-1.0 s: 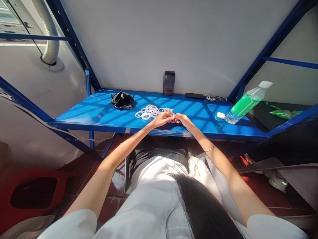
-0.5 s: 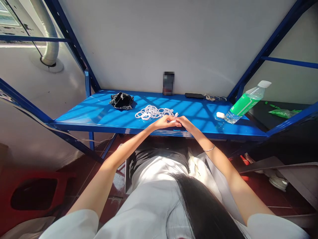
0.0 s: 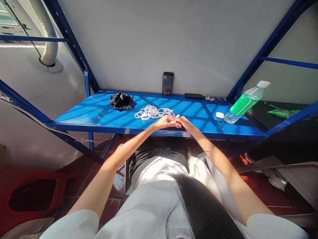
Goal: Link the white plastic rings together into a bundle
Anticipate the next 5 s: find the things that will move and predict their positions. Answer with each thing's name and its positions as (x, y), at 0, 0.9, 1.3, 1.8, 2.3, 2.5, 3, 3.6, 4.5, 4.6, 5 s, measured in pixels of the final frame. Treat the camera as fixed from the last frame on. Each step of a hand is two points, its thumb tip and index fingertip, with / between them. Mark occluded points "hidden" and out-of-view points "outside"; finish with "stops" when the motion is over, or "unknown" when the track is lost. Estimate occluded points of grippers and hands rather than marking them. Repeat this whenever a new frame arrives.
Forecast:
bundle of linked white plastic rings: (153, 113) (153, 113) (153, 113) (152, 113) (154, 113) (154, 113) (154, 113) (154, 113) (167, 113) (174, 113) (190, 113)
right hand: (173, 117)/(179, 125) (175, 123)/(174, 122) (176, 117)/(176, 116) (175, 118)/(175, 116) (174, 120)/(174, 119) (175, 120)/(175, 119) (177, 118)/(178, 118) (174, 122)/(172, 118) (169, 117)/(167, 110) (175, 117)/(174, 110) (192, 116)/(189, 110)

